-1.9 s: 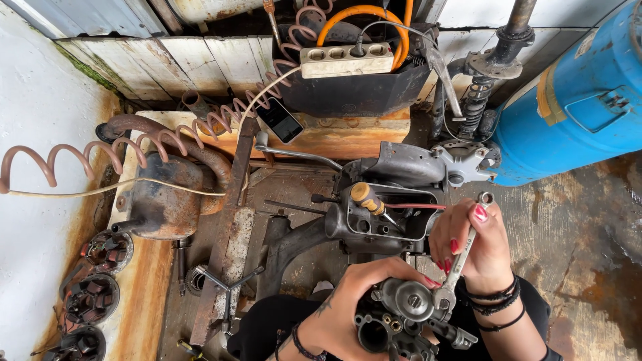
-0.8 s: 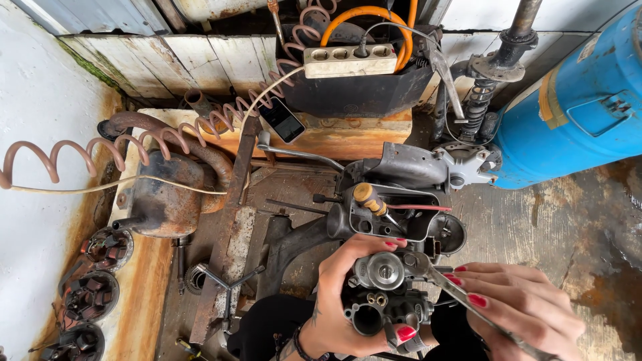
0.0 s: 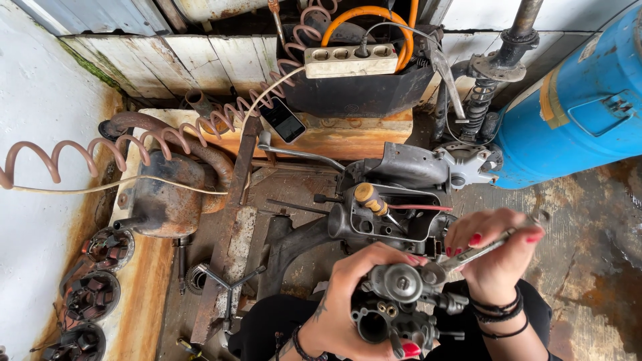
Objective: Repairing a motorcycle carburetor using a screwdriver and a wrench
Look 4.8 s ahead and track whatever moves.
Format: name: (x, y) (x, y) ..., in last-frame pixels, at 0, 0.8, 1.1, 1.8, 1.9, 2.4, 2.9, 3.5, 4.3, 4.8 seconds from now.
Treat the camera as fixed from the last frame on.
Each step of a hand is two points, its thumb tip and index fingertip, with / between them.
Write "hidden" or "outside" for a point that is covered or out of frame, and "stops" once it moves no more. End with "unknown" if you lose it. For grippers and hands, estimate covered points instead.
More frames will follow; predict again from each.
grey metal carburetor: (401, 311) (388, 293) (388, 296) (391, 298) (391, 298) (403, 317) (392, 307) (391, 300) (390, 299) (395, 303)
silver combination wrench: (483, 248) (501, 306) (498, 302) (501, 300) (500, 300) (497, 259) (504, 265) (498, 300) (493, 291) (489, 259)
left hand: (414, 338)/(415, 267) (401, 319)/(390, 247) (401, 320)/(392, 249) (401, 322)/(394, 251) (402, 323)/(393, 251) (404, 349)/(418, 276) (400, 337)/(403, 263) (401, 329)/(397, 255) (400, 329)/(395, 254) (404, 333)/(404, 260)
right hand: (534, 232)/(478, 248) (530, 348)/(477, 289) (537, 345)/(477, 286) (529, 335)/(481, 284) (528, 333)/(480, 283) (556, 251)/(490, 259) (562, 282)/(499, 264) (527, 339)/(476, 286) (532, 326)/(482, 282) (540, 259)/(476, 259)

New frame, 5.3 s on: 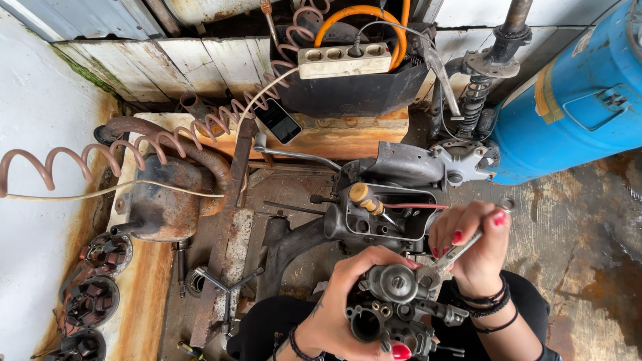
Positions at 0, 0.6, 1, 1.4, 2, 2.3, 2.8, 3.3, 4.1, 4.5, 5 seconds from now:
grey metal carburetor: (397, 313) (426, 334) (435, 340) (419, 322) (388, 293) (385, 293) (383, 292) (391, 300) (390, 293) stops
silver combination wrench: (467, 244) (453, 267) (450, 284) (483, 230) (513, 272) (497, 286) (491, 276) (495, 261) (496, 254) (493, 275) (487, 264)
left hand: (405, 345)/(411, 270) outside/(451, 306) outside/(456, 310) (426, 351)/(439, 284) (399, 322)/(389, 246) (398, 319)/(389, 248) (395, 319)/(385, 247) (398, 330)/(393, 256) (399, 319)/(396, 249) stops
right hand: (490, 213)/(458, 243) (436, 218)/(445, 263) (420, 243)/(441, 289) (486, 202)/(476, 220) (508, 272)/(507, 267) (483, 285)/(495, 277) (477, 278)/(488, 273) (496, 263)/(513, 256) (503, 252)/(500, 256) (485, 270)/(488, 273) (485, 262)/(489, 263)

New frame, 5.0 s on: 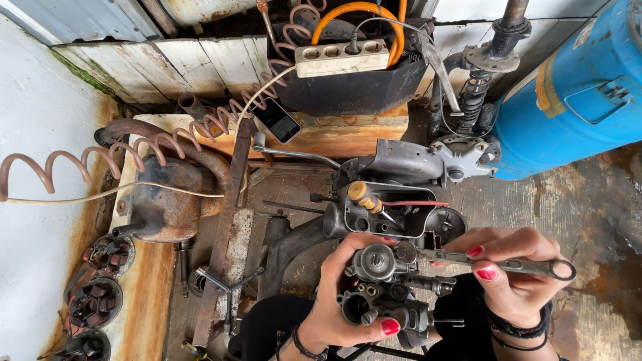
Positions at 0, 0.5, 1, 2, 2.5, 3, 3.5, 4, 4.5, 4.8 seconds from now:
grey metal carburetor: (385, 291) (397, 308) (383, 297) (394, 312) (387, 304) (385, 299) (388, 299) (405, 317) (387, 300) (386, 297)
silver combination wrench: (485, 263) (459, 232) (491, 249) (453, 237) (471, 237) (496, 307) (489, 263) (461, 230) (510, 298) (501, 311)
left hand: (394, 317)/(390, 248) (401, 335)/(405, 264) (396, 320)/(388, 249) (398, 344)/(407, 268) (394, 340)/(392, 258) (397, 327)/(387, 251) (400, 327)/(388, 252) (407, 347)/(421, 273) (397, 333)/(389, 255) (398, 329)/(391, 253)
right hand: (483, 260)/(488, 261) (467, 227)/(462, 227) (497, 248)/(493, 249) (462, 226)/(457, 236) (492, 231)/(480, 240) (481, 311)/(472, 302) (492, 260)/(486, 265) (470, 211)/(466, 230) (498, 296)/(512, 289) (496, 299)/(507, 297)

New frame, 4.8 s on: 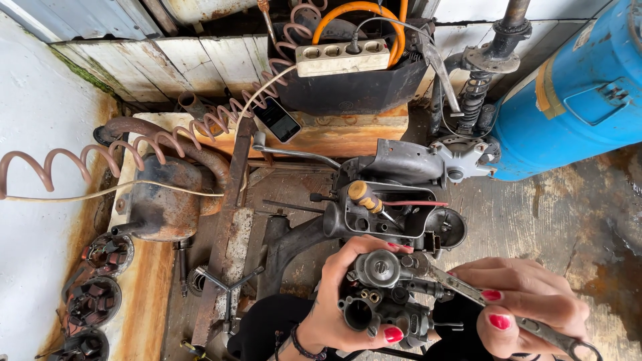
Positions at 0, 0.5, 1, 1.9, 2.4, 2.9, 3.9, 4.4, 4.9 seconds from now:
grey metal carburetor: (387, 298) (390, 300) (388, 302) (401, 313) (393, 291) (389, 290) (387, 261) (422, 279) (431, 283)
silver combination wrench: (502, 312) (498, 304) (501, 289) (449, 234) (506, 242) (461, 257) (590, 208) (533, 233) (522, 238)
left hand: (399, 329)/(391, 253) (400, 331)/(389, 254) (399, 335)/(393, 256) (406, 341)/(412, 268) (408, 313)/(400, 246) (405, 310)/(396, 246) (350, 264)/(391, 215) (444, 304)/(410, 238) (459, 305)/(423, 243)
right hand: (497, 300)/(508, 297) (487, 309)/(491, 297) (503, 286)/(504, 282) (460, 210)/(453, 231) (478, 241)/(468, 240) (432, 250)/(409, 226) (597, 210)/(582, 205) (548, 233)/(532, 232) (543, 245)/(525, 236)

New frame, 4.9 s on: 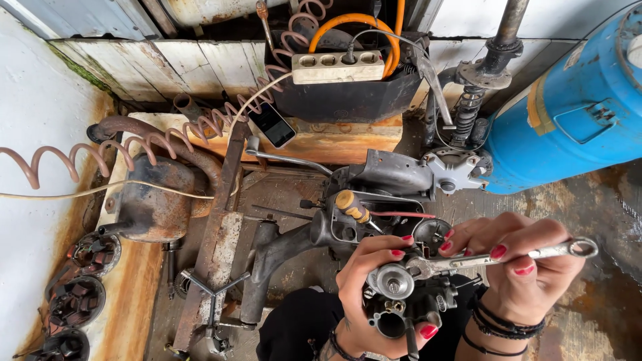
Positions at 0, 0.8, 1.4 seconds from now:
grey metal carburetor: (407, 299) (427, 290) (407, 277)
silver combination wrench: (500, 257) (501, 207) (496, 212)
left hand: (433, 322)/(402, 257) (451, 316)/(427, 253) (430, 300)/(400, 243)
right hand: (518, 265)/(503, 255) (527, 185)/(506, 197) (509, 205)/(499, 206)

